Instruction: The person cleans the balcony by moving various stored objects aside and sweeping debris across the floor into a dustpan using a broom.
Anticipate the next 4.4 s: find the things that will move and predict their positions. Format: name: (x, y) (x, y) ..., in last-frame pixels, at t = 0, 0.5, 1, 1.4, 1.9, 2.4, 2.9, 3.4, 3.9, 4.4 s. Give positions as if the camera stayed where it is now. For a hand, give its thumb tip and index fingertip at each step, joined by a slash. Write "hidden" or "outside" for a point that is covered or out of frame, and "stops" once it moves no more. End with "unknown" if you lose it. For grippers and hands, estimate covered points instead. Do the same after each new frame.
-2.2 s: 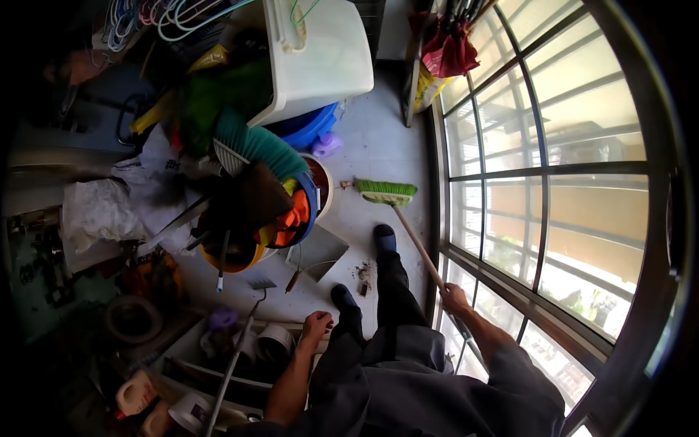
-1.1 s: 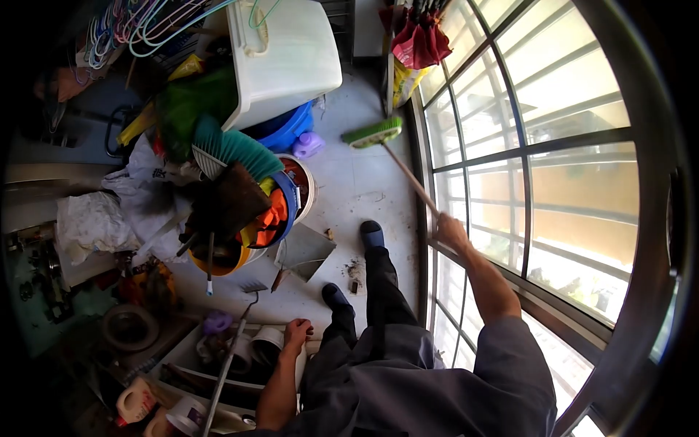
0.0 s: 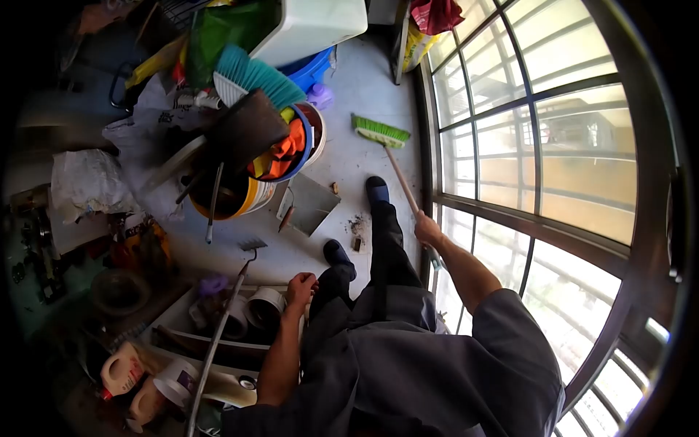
green broom with wooden handle: (380, 133) (359, 132) (350, 186) (386, 135) (381, 194) (394, 202) (385, 205) (362, 145) (345, 199) (363, 204)
metal dustpan with wire handle: (307, 203) (307, 203) (308, 207) (301, 222) (304, 237) (305, 241) (296, 249) (296, 250) (302, 254) (302, 249)
left hand: (313, 275)/(314, 277) (278, 239)/(269, 230) (292, 221)/(286, 223) (285, 254)/(278, 254) (282, 272)/(274, 276) (283, 286)/(278, 287) (279, 291)/(271, 292) (279, 296)/(269, 299) (282, 296)/(278, 297) (288, 299)/(281, 297)
right hand: (420, 223)/(420, 218) (422, 218)/(421, 214) (415, 285)/(416, 267) (446, 231)/(447, 222) (430, 290)/(427, 283) (419, 292)/(416, 289) (395, 291)/(394, 292) (396, 227)/(401, 220) (425, 285)/(425, 276) (402, 290)/(404, 286)

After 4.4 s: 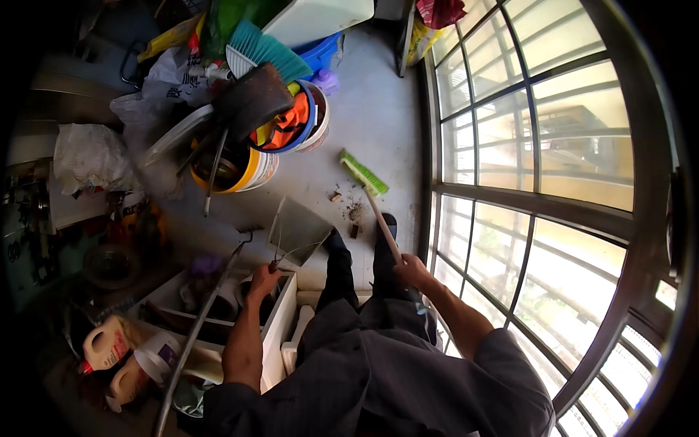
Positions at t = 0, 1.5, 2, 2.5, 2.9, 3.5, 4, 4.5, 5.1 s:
green broom with wooden handle: (363, 176) (363, 172) (371, 194) (311, 167) (259, 174) (261, 189) (258, 244) (336, 294) (366, 258)
metal dustpan with wire handle: (298, 231) (307, 232) (284, 239) (268, 240) (266, 239) (314, 250) (377, 263) (386, 238) (401, 210)
left hand: (280, 271)/(273, 271) (285, 271)/(280, 272) (277, 270)/(274, 270) (271, 276)/(270, 279) (282, 283)/(283, 289) (353, 293)/(360, 298) (398, 272)/(412, 267) (423, 236)/(434, 226) (429, 194)/(440, 185)
right hand: (399, 266)/(401, 262) (417, 267)/(415, 263) (380, 267)/(382, 270) (365, 245)/(371, 245) (361, 175)/(365, 174) (333, 145)/(338, 142) (316, 150)/(314, 149) (318, 193)/(317, 190) (321, 196)/(322, 190)

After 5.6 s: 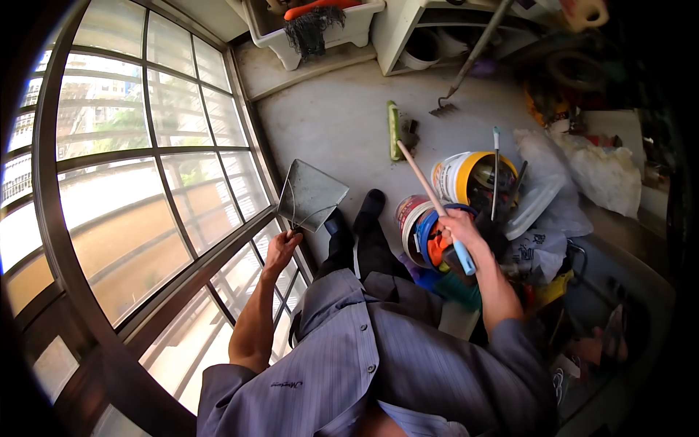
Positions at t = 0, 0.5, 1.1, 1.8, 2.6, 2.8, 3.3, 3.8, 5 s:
green broom with wooden handle: (394, 133) (381, 160) (346, 113) (370, 88) (427, 92) (429, 78) (436, 122) (405, 139) (429, 122)
metal dustpan with wire handle: (311, 196) (318, 207) (323, 196) (334, 177) (348, 165) (355, 160) (352, 161) (343, 169) (333, 172)
left hand: (300, 236)/(291, 244) (298, 234)/(289, 241) (303, 231)/(294, 238) (310, 219)/(300, 226) (322, 201)/(309, 207) (325, 197)/(312, 203) (325, 193)/(312, 197) (315, 203)/(304, 207) (312, 207)/(302, 212)
right hand: (441, 219)/(439, 220) (453, 216)/(451, 219) (409, 183)/(410, 189) (416, 162)/(416, 167) (453, 172)/(452, 176) (447, 151)/(444, 157) (447, 202)/(445, 208) (469, 195)/(467, 198) (482, 195)/(481, 195)

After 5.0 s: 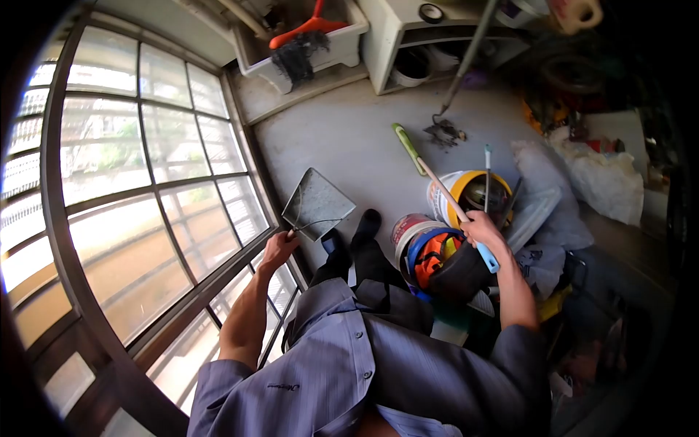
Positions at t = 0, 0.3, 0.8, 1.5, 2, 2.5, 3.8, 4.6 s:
green broom with wooden handle: (411, 151) (407, 133) (263, 174) (356, 170) (293, 238) (354, 226) (262, 143) (331, 101)
metal dustpan with wire handle: (318, 204) (308, 210) (303, 231) (297, 240) (269, 213) (295, 225) (272, 203) (274, 165)
left hand: (298, 239)/(290, 243) (301, 247)/(293, 251) (299, 265)/(293, 270) (274, 252)/(270, 256) (248, 233)/(249, 243) (243, 238)/(245, 245) (256, 229)/(253, 235) (270, 198)/(266, 205)
right hand: (464, 224)/(463, 224) (443, 221)/(443, 216) (322, 216)/(324, 222) (406, 263)/(402, 256) (354, 291)/(352, 291) (422, 261)/(420, 261) (321, 196)/(320, 193) (379, 180)/(376, 176)

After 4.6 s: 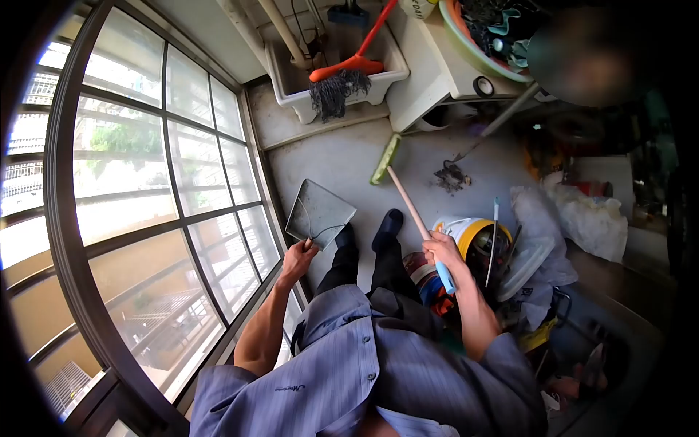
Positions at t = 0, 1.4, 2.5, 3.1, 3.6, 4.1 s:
green broom with wooden handle: (386, 161) (413, 157) (450, 168) (440, 196) (433, 213) (448, 209)
metal dustpan with wire handle: (319, 214) (345, 210) (355, 209) (344, 212) (336, 218) (343, 219)
left hand: (315, 247)/(308, 252) (342, 238)/(329, 241) (346, 230)/(334, 232) (335, 235)/(321, 236) (326, 243)/(313, 243) (332, 241)/(320, 241)
right hand: (424, 242)/(421, 237) (435, 236)/(433, 242) (471, 237)/(470, 242) (431, 278)/(431, 271) (415, 299)/(422, 286) (429, 293)/(432, 287)

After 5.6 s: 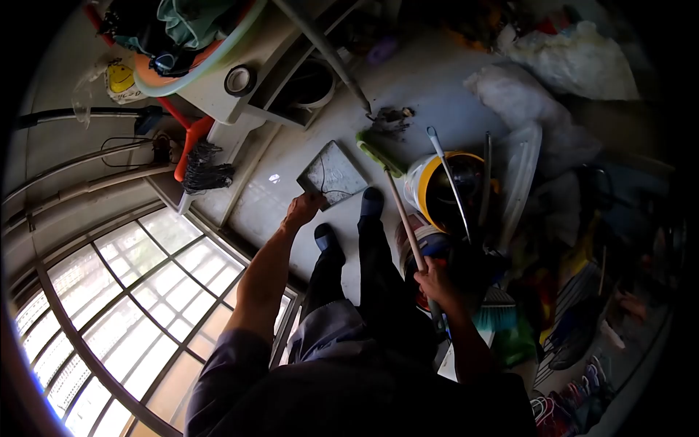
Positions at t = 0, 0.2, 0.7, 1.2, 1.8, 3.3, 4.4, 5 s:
green broom with wooden handle: (381, 158) (376, 161) (386, 163) (396, 161) (409, 167) (382, 373) (366, 378) (367, 376)
long-handled metal rake: (325, 50) (325, 50) (290, 19) (313, 41) (319, 6) outside outside outside
left hand: (325, 198)/(316, 200) (330, 187)/(321, 180) (329, 33)/(318, 34) (372, 40)/(364, 42) (449, 17)/(428, 27) outside outside outside/(410, 436)
right hand: (418, 273)/(422, 265) (412, 278)/(415, 273) (416, 274)/(420, 267) (417, 274)/(421, 267) (408, 277)/(407, 275) (336, 384)/(334, 381) (315, 376)/(311, 372) (315, 373)/(312, 369)

